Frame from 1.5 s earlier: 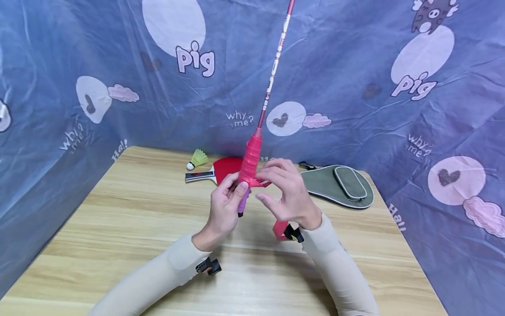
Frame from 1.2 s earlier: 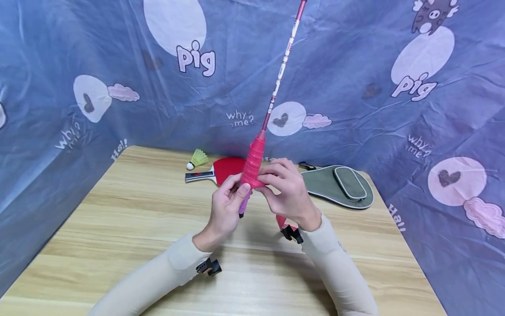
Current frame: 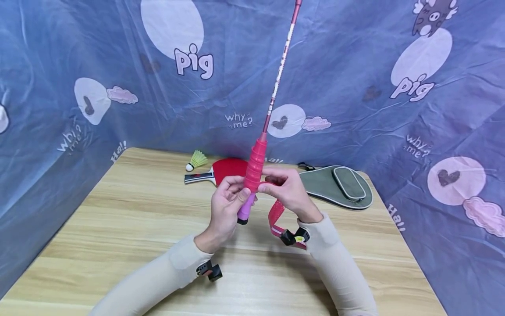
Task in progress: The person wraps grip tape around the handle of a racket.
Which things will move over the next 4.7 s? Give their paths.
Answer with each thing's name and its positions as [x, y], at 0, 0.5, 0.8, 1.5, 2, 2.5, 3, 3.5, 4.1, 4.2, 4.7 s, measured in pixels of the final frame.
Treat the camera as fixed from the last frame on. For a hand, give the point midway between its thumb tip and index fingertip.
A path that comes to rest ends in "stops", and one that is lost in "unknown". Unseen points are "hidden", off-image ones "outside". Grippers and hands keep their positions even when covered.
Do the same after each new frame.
pink badminton racket: [262, 141] [270, 137] [266, 136] [265, 138] [273, 138] [274, 138] [275, 138] [274, 137] [265, 134] stops
left hand: [252, 184] [259, 188] [261, 190] [262, 191] [265, 193] [264, 193] [265, 194] [265, 194] [263, 191] [262, 190] [267, 196]
right hand: [258, 181] [263, 175] [264, 175] [263, 178] [265, 177] [267, 181] [268, 184] [266, 180] stops

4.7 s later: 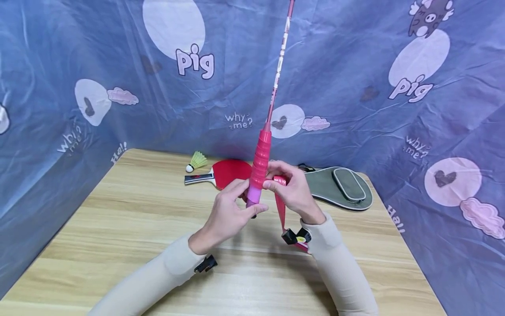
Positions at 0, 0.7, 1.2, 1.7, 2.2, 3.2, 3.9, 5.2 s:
pink badminton racket: [266, 132] [262, 128] [276, 132] [268, 128] [268, 130] [272, 130] [270, 128] [261, 126]

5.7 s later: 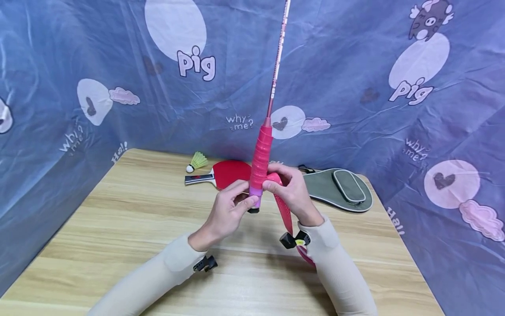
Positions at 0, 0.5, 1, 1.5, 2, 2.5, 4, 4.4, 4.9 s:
pink badminton racket: [267, 126] [260, 129] [265, 131] [254, 131] [261, 139] [251, 131] [254, 148] [254, 143] [254, 137]
red grip tape: [284, 210] [282, 212] [284, 213] [284, 215] [284, 215] [288, 216] [287, 217] [288, 219] [292, 219]
right hand: [265, 176] [262, 177] [263, 178] [261, 181] [263, 181] [262, 182] [261, 194] stops

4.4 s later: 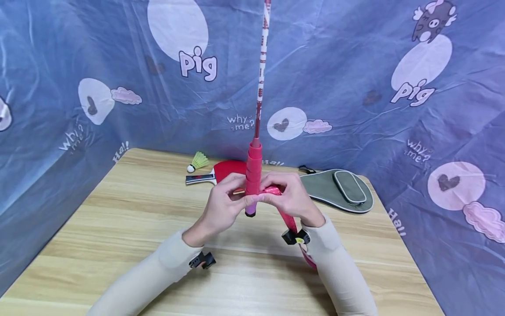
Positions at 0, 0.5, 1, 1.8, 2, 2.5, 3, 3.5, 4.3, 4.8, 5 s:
pink badminton racket: [256, 144] [255, 138] [254, 139] [246, 132] [248, 132] [253, 134] [244, 135] [245, 137] [252, 137] [250, 138] [241, 139]
red grip tape: [289, 219] [293, 220] [295, 220] [296, 226] [299, 228] [298, 222] [290, 218] [292, 220] [295, 225] stops
left hand: [262, 190] [261, 186] [262, 191] [257, 184] [257, 184] [260, 185] [256, 181] [260, 186] [253, 184] stops
right hand: [261, 197] [264, 197] [264, 198] [264, 191] [263, 196] [265, 200] [263, 195] [260, 201] [255, 209] stops

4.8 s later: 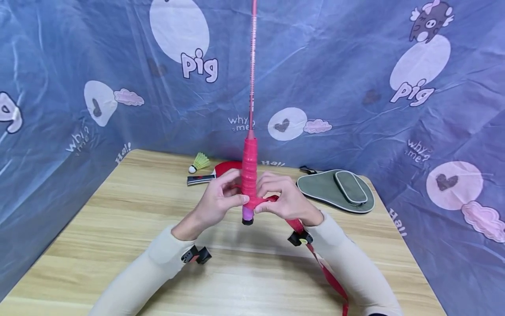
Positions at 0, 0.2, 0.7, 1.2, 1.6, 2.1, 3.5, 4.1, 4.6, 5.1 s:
pink badminton racket: [251, 139] [242, 140] [250, 142] [255, 140] [266, 137] [254, 141] [243, 130] [246, 132] [236, 140] [247, 136]
red grip tape: [295, 225] [294, 223] [291, 222] [289, 221] [290, 223] [289, 222] [254, 203] [296, 223] [293, 222] [269, 193]
left hand: [255, 186] [256, 187] [259, 187] [256, 184] [258, 183] [254, 184] [246, 175] [252, 181] [251, 182] [254, 185]
right hand: [258, 210] [260, 208] [259, 208] [261, 205] [261, 201] [260, 203] [249, 207] [264, 200] [263, 198] [262, 196]

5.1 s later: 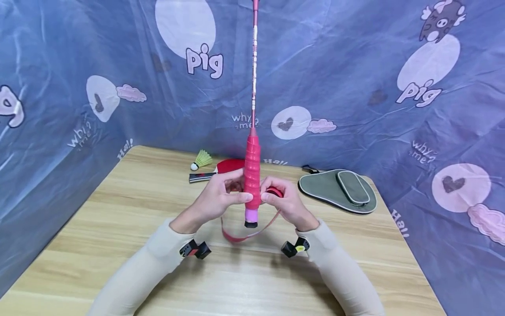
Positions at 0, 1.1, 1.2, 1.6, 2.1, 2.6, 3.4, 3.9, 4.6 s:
pink badminton racket: [253, 137] [264, 141] [261, 139] [258, 140] [262, 141] [265, 138] [262, 136] [270, 139] [269, 136]
red grip tape: [274, 194] [290, 225] [282, 224] [278, 226] [278, 224] [274, 221] [287, 223] [285, 225] [283, 224]
right hand: [267, 197] [269, 199] [271, 201] [267, 212] [271, 207] [268, 204] [269, 206] [275, 210] [273, 209]

